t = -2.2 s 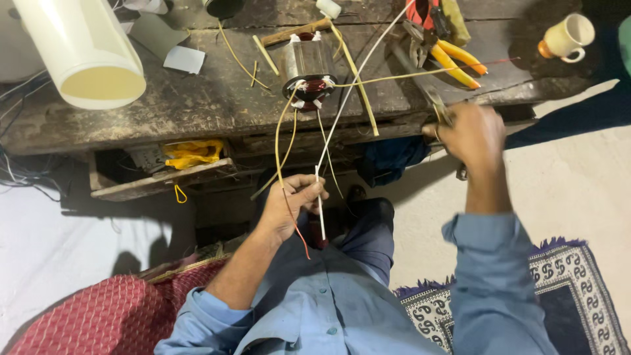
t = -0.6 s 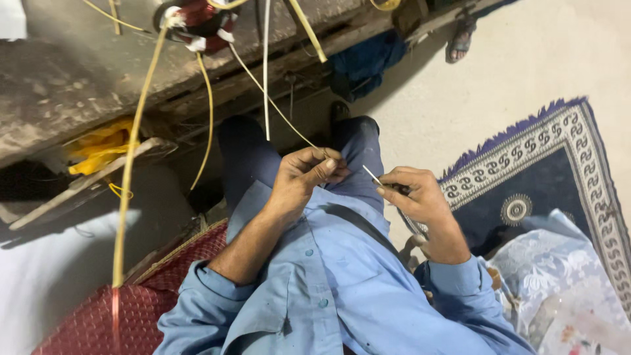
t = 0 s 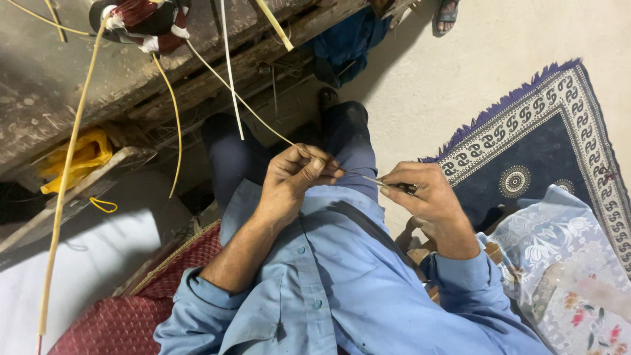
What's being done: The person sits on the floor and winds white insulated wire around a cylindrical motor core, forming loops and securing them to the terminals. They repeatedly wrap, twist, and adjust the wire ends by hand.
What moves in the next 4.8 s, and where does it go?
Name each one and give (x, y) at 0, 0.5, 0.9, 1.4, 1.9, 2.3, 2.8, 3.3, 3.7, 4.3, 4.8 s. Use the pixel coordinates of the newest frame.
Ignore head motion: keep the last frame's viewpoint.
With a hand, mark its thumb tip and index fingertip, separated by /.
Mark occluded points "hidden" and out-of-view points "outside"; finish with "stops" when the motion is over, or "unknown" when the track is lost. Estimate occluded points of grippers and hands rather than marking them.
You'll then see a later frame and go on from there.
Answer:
short white sleeve piece: (375, 181) (376, 181) (374, 183) (371, 183) (363, 179) (350, 182) (358, 186) (356, 184) (350, 183) (294, 165) (284, 160)
left hand: (319, 159)/(322, 164) (316, 159)/(323, 161) (315, 163)/(321, 164) (311, 164)/(317, 163) (308, 165)/(312, 164) (306, 168)/(309, 166) (299, 171)/(303, 171) (297, 170)/(301, 170) (298, 169)/(302, 169) (262, 153)/(264, 137) (262, 135)/(270, 133)
right hand: (383, 191)/(380, 183) (385, 190)/(382, 184) (382, 193)/(380, 187) (379, 192)/(376, 186) (372, 183)/(371, 177) (358, 188)/(358, 182) (367, 192)/(362, 185) (366, 188)/(362, 181) (357, 188)/(353, 180) (294, 170)/(302, 165) (285, 171)/(292, 164)

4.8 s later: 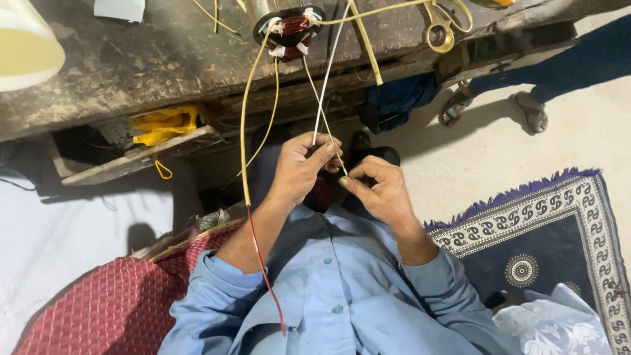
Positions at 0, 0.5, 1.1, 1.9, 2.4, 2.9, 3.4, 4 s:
long white insulating sleeve: (329, 67) (329, 67) (329, 67) (439, 37) (447, 19) stops
short white sleeve piece: (344, 171) (343, 170) (324, 130) (331, 133) (322, 110) (325, 118) (323, 116) (325, 113)
left hand: (333, 144)/(338, 145) (325, 146)/(328, 135) (328, 150)/(330, 152) (322, 114)/(327, 119) (333, 125)/(344, 130) (332, 114)/(343, 118) (332, 119)/(342, 120) (322, 106)/(330, 107)
right hand: (342, 181)/(349, 177) (336, 159)/(336, 162) (326, 87)/(319, 92) (408, 87)/(399, 93) (359, 188)/(351, 188) (362, 187)/(356, 186) (354, 169)/(351, 170) (357, 166)/(360, 166)

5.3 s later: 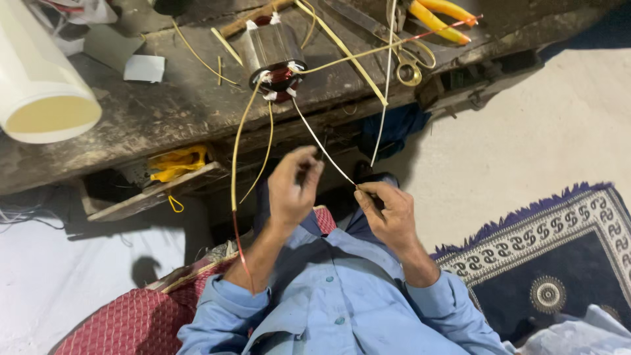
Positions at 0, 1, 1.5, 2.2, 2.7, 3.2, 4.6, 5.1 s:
brass-handled scissors: (396, 46) (396, 46) (396, 46) (396, 46) (396, 46) (396, 46) (430, 87) (409, 105)
long white insulating sleeve: (389, 64) (389, 64) (389, 64) (389, 64) (389, 64) (389, 64) (378, 20) (390, 9)
short white sleeve piece: (320, 144) (309, 133) (308, 131) (308, 135) (308, 130) (306, 122) (328, 157) (328, 157)
left hand: (318, 164)/(312, 150) (324, 163)/(332, 157) (324, 161)/(332, 152) (320, 167)/(326, 158) (319, 167)/(328, 151) (329, 149)/(325, 141) (383, 110)/(389, 90) (359, 110)/(372, 78)
right hand: (357, 192)/(361, 187) (326, 181)/(324, 174) (335, 134)/(333, 130) (328, 148)/(331, 143) (334, 150)/(325, 138) (394, 113)/(410, 105) (436, 123)/(442, 114) (413, 135)/(417, 138)

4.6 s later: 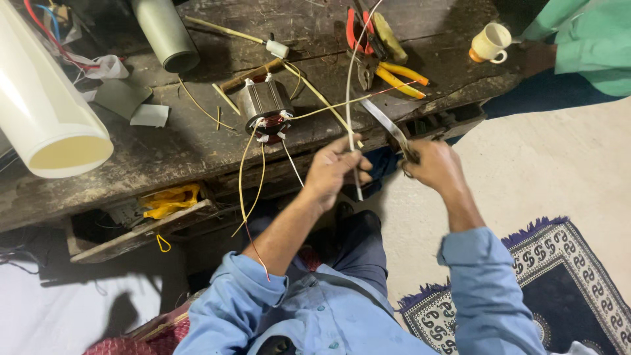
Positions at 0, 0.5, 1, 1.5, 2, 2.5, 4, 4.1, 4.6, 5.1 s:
brass-handled scissors: (396, 135) (380, 149) (374, 139) (363, 96) (356, 95) stops
long white insulating sleeve: (349, 84) (357, 76) (360, 67) outside stops
short white sleeve piece: hidden hidden hidden (334, 136) (399, 157) (533, 182) (522, 207) (520, 203) (456, 196) (440, 183)
left hand: (358, 153)/(362, 137) (338, 153)/(347, 128) (330, 148)/(333, 127) (331, 156)/(330, 151) (326, 150)/(314, 124) (365, 144)/(376, 125) (361, 158)/(370, 146) (360, 159)/(371, 147) (366, 162)/(368, 146) (355, 161)/(360, 143)
right hand: (404, 165)/(408, 157) (386, 175)/(389, 177) (380, 164)/(391, 168) (374, 120)/(377, 107) (365, 167)/(361, 160) (470, 166)/(474, 147) (442, 182)/(446, 166) (438, 180)/(440, 165) (390, 164)/(398, 157) (376, 163)/(385, 155)

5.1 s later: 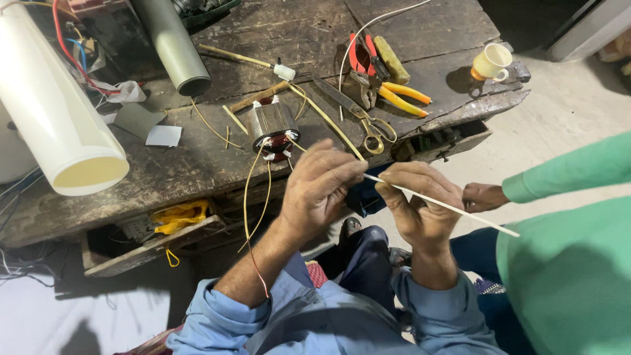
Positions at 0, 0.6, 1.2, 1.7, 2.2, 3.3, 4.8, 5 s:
brass-handled scissors: (362, 117) (362, 117) (362, 117) (362, 117) (362, 117) (362, 117) (365, 119) (381, 128)
short white sleeve piece: (442, 204) (363, 160) (331, 145) (338, 145) (350, 157) (304, 148) (290, 148) (290, 148)
left hand: (358, 182)/(362, 165) (291, 175)/(268, 126) (285, 198)/(275, 152) (313, 160)/(297, 127) (329, 154)/(326, 143) (304, 157)/(313, 147) (357, 127)/(347, 119) (347, 104)/(338, 100)
right hand: (378, 184)/(387, 176) (323, 155)/(323, 145) (295, 146)/(296, 131) (386, 171)/(392, 157) (379, 170)/(380, 156) (321, 154)/(308, 142) (383, 152)/(379, 126) (387, 156)/(394, 147)

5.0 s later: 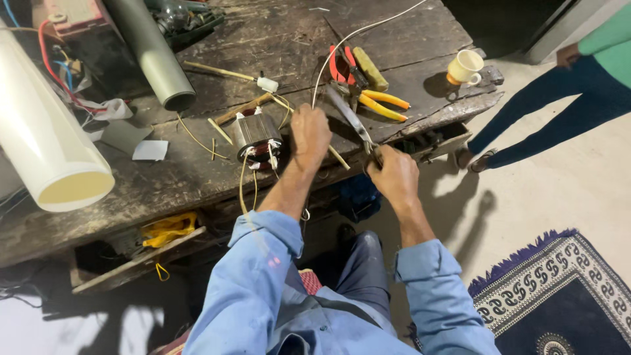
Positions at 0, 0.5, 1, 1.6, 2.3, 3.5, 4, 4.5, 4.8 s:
brass-handled scissors: (363, 135) (369, 169) (368, 137) (348, 116) (331, 119) stops
long white insulating sleeve: (345, 40) (374, 36) (359, 79) (372, 48) stops
short white sleeve piece: hidden hidden hidden (334, 169) (363, 211) (452, 290) (465, 294) (452, 287) (400, 249)
left hand: (329, 113)/(321, 110) (329, 88)/(323, 87) (334, 129)/(333, 130) (336, 160)/(335, 163) (254, 209)/(236, 198) (297, 205)/(302, 195) (296, 207)/(301, 195) stops
right hand: (371, 162)/(377, 153) (376, 191)/(374, 199) (374, 153)/(381, 165) (355, 137)/(359, 121) (331, 215)/(333, 207) (423, 276)/(441, 258) (437, 285)/(456, 266) (402, 258)/(413, 246) (353, 231)/(365, 222)

